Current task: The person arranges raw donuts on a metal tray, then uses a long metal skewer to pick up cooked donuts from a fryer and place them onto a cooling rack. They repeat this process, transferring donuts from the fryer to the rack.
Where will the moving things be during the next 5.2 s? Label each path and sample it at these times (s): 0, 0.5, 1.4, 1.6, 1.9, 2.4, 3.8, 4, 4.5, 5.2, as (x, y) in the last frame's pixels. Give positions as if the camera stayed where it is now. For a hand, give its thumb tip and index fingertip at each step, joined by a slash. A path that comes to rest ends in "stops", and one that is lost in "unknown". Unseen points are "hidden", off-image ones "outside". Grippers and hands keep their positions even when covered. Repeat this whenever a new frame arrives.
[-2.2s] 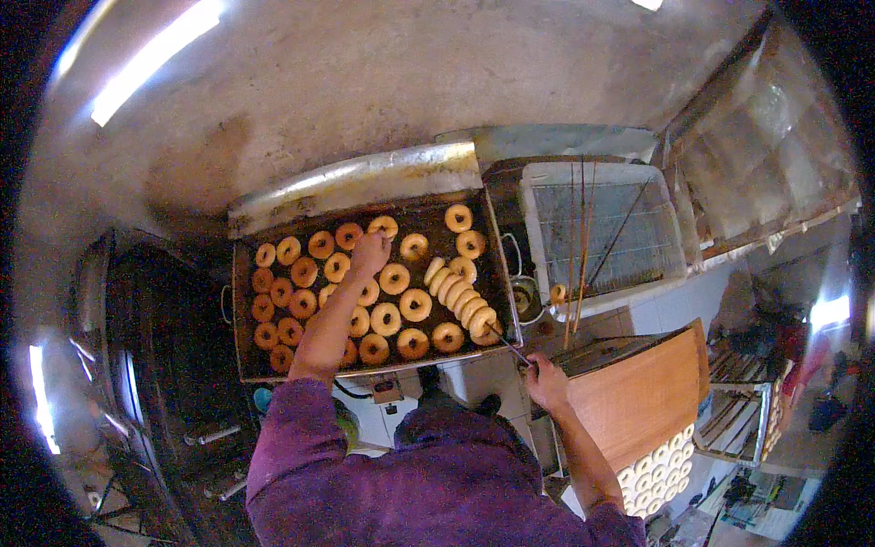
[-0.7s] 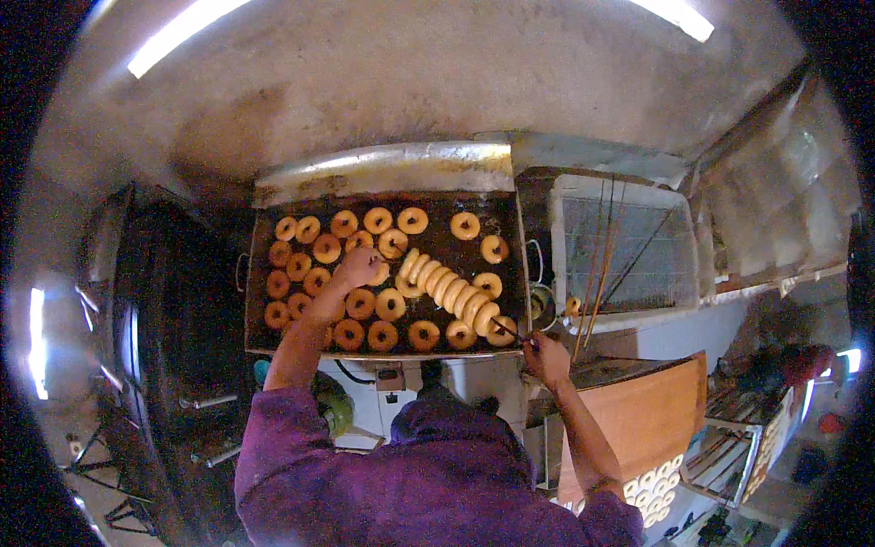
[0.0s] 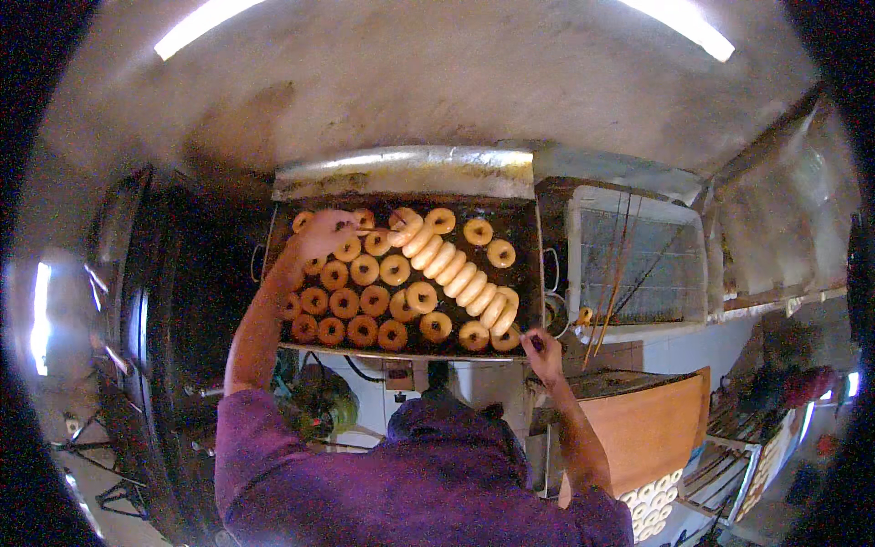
long dark skewer with donuts: (466, 283) (479, 326) (435, 277) (431, 270) (455, 297) (466, 326) (645, 263) (674, 274) stops
long dark skewer with donuts: (645, 273) (645, 273) (645, 273) (645, 273) (645, 273) (645, 273) (645, 273) (645, 273) (645, 273) (666, 301)
short thin stick: (372, 230) (366, 233) (357, 238) (333, 223) (370, 261) (384, 273) (510, 231) (486, 256) (461, 293) (507, 283)
left hand: (354, 230)/(356, 226) (363, 270)/(361, 268) (337, 234)/(339, 232) (316, 227)/(317, 223) (358, 258)/(359, 254) (374, 269)/(369, 266) (493, 241)/(491, 235) (473, 267)/(469, 259) (442, 317)/(447, 299) (476, 295)/(475, 293)
right hand: (525, 341)/(528, 340) (533, 355)/(538, 347) (505, 324)/(506, 322) (505, 323)/(506, 323) (523, 337)/(527, 334) (537, 364)/(540, 358) (636, 326)/(637, 330) (665, 321)/(667, 323) (643, 311)/(649, 314) (607, 321)/(606, 320)

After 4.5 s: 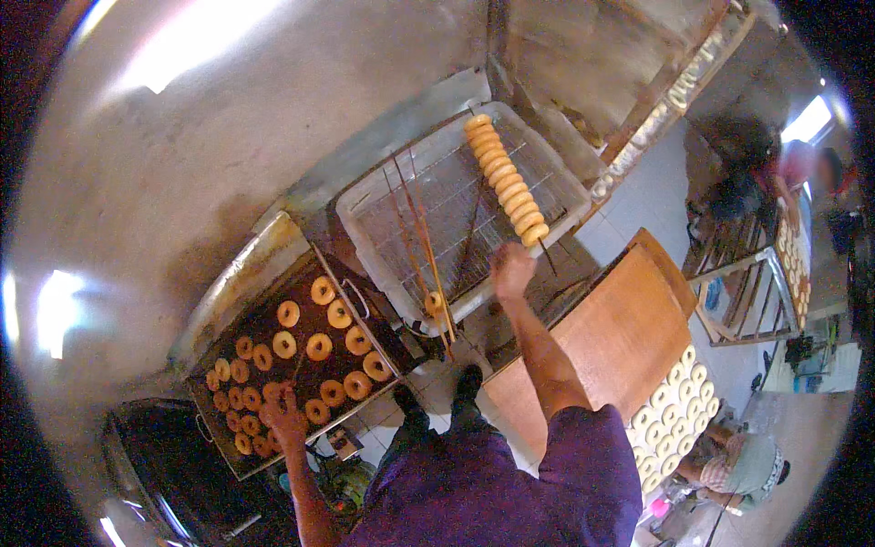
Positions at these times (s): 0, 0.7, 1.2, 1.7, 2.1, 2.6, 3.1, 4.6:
long dark skewer with donuts: (470, 232) (488, 236) (345, 426) (341, 435) (316, 431) (312, 422) (325, 412) (291, 366)
short thin stick: (295, 372) (314, 345) (364, 361) (346, 344) (333, 331) (336, 331) (339, 331) hidden
left hand: (294, 399)/(286, 385) (293, 373)/(297, 369) (355, 390)/(356, 387) (356, 359)/(356, 358) (330, 334)/(328, 334) (328, 343)/(325, 342) (329, 340)/(329, 339) (281, 296)/(280, 296)
right hand: (500, 249)/(511, 245) (480, 279)/(483, 277) (488, 483)/(481, 463) (512, 441)/(500, 423) (473, 474)/(462, 450) (468, 466)/(460, 442) (461, 451)/(454, 431) (417, 389)/(410, 374)

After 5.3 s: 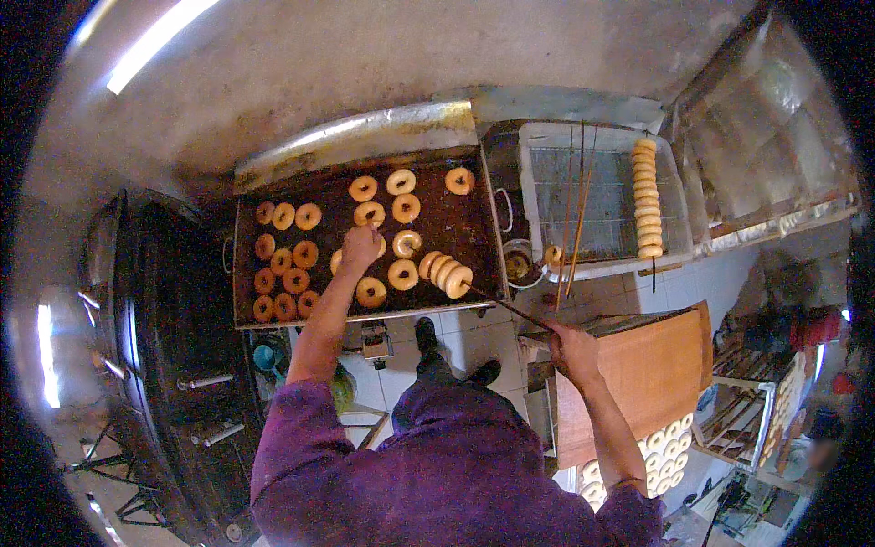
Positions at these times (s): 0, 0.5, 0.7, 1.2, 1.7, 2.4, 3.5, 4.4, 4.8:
long dark skewer with donuts: (479, 291) (466, 277) (463, 273) (453, 258) (424, 228) (457, 280) (419, 278) (404, 256) (442, 269)
short thin stick: hidden hidden hidden (388, 202) (347, 183) hidden (332, 278) (323, 241) (343, 237)
left hand: (375, 238)/(370, 238) (384, 228)/(383, 226) (374, 210)/(367, 208) (375, 194)/(373, 194) (333, 181)/(333, 185) (351, 260)/(346, 260) (316, 283)/(313, 277) (316, 244)/(313, 242) (329, 231)/(325, 232)
right hand: (552, 336)/(546, 326) (524, 326)/(521, 313) (525, 327)/(523, 313) (506, 309)/(503, 293) (500, 289)/(501, 277) (536, 301)/(540, 293) (491, 287)/(494, 281) (470, 280)/(477, 274) (507, 294)/(514, 290)

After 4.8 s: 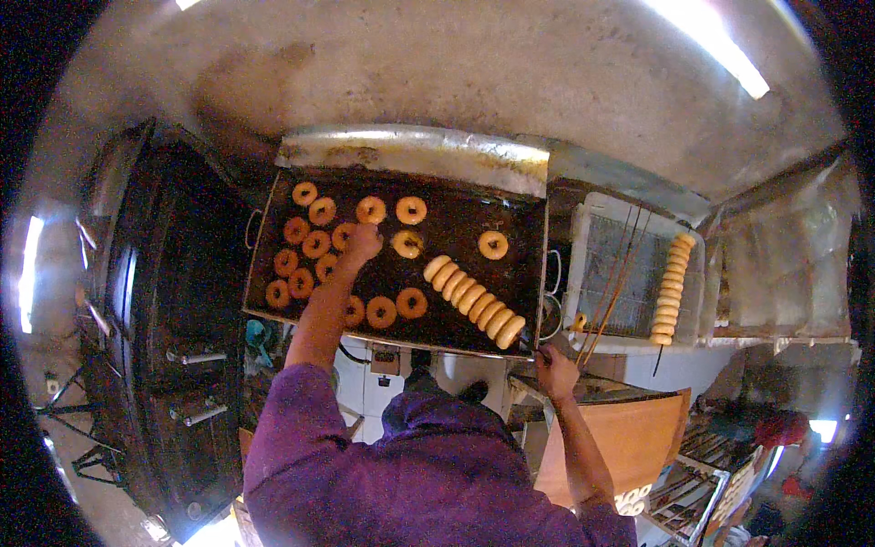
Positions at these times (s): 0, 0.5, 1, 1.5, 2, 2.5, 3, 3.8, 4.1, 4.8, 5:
long dark skewer with donuts: (485, 312) (459, 279) (457, 295) (417, 269) (436, 315) (415, 279) (418, 295) (400, 257) (483, 257) (656, 298) (650, 303)
short thin stick: (392, 242) (389, 226) (356, 228) (321, 231) (329, 240) (334, 248) hidden hidden (406, 174) (500, 300) (485, 310)
left hand: (381, 232)/(376, 230) (378, 224)/(377, 221) (362, 226)/(359, 225) (308, 238)/(307, 236) (329, 274)/(320, 266) (315, 256)/(312, 246) (324, 241)/(321, 240) (314, 217)/(310, 209) (384, 203)/(383, 194) (479, 314)/(473, 310) (464, 323)/(462, 317)
right hand: (538, 355)/(544, 353) (509, 330)/(515, 324) (513, 339)/(520, 334) (493, 315)/(498, 314) (506, 339)/(514, 335) (480, 316)/(487, 312) (486, 333)/(493, 327) (456, 310)/(467, 312) (511, 335)/(509, 340) (632, 344)/(633, 345) (622, 346)/(630, 346)

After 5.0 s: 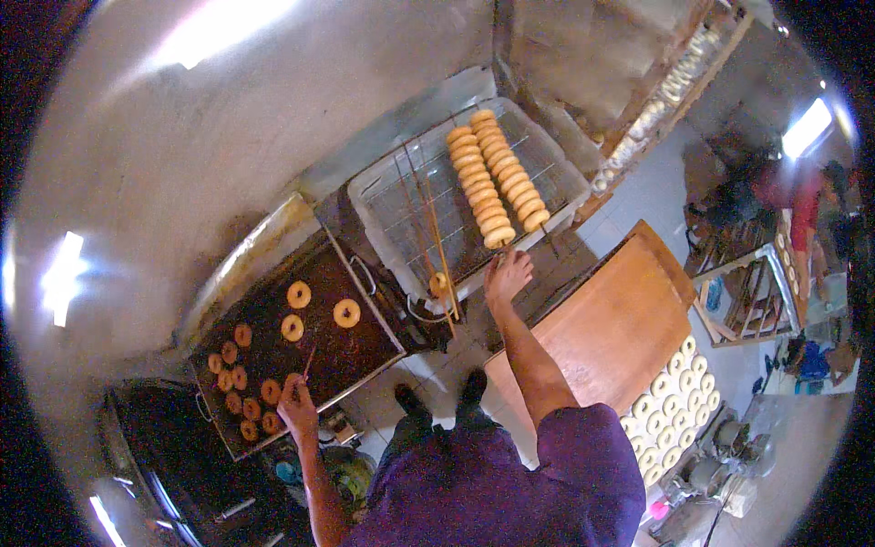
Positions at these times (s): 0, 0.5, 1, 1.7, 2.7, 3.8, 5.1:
long light-brown skewer with donuts: (439, 241) (446, 227) (388, 321) (373, 372) (350, 329) (367, 353) (304, 385)
short thin stick: (309, 361) (330, 353) (317, 350) (335, 334) (296, 308) hidden (270, 426)
left hand: (299, 383)/(298, 380) (319, 366)/(320, 364) (308, 359)/(310, 357) (321, 334)/(321, 334) (285, 310)/(288, 308) (303, 387)/(303, 389) (263, 433)/(261, 431)
right hand: (495, 259)/(503, 251) (467, 272)/(472, 267) (446, 355)/(442, 339) (473, 413)/(462, 396) (435, 369)/(428, 353) (455, 317)/(438, 314) (362, 347)/(353, 345)

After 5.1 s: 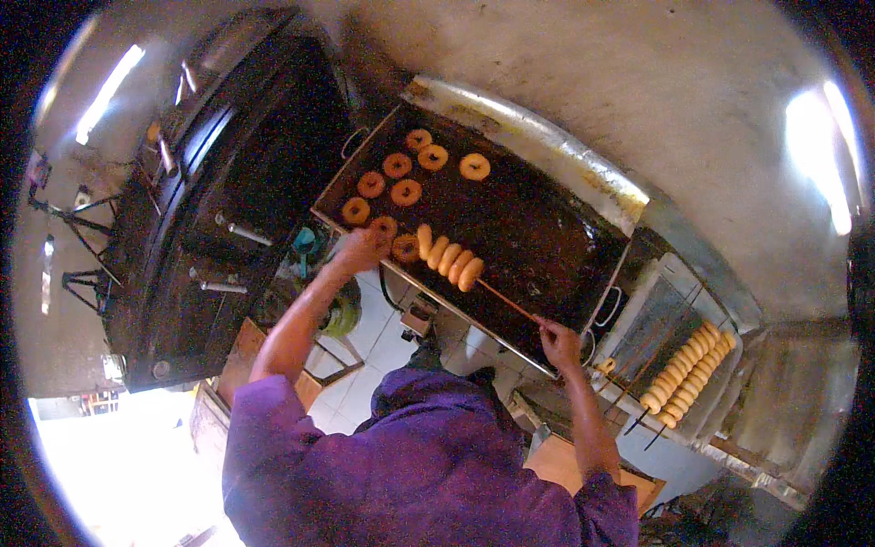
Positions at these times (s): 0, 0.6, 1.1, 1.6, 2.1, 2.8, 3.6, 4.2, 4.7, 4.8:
long light-brown skewer with donuts: (481, 283) (469, 279) (451, 270) (422, 244) (411, 230) (535, 259) (495, 220) (454, 239) (460, 251) (466, 252)
short thin stick: (399, 246) hidden hidden hidden (327, 176) hidden hidden (383, 163) (399, 188) (403, 194)
left hand: (387, 242)/(385, 236) (383, 229)/(374, 220) (356, 212)/(353, 210) (315, 222)/(315, 221) (317, 174)/(315, 177) (467, 176)/(461, 175) (415, 153)/(418, 145) (372, 162)/(371, 163) stops
right hand: (542, 330)/(539, 318) (532, 325)/(526, 313) (514, 310)/(507, 297) (478, 277)/(480, 273) (476, 288)/(481, 284) (558, 309)/(564, 309) (551, 294)/(553, 292) (518, 315)/(524, 310) stops

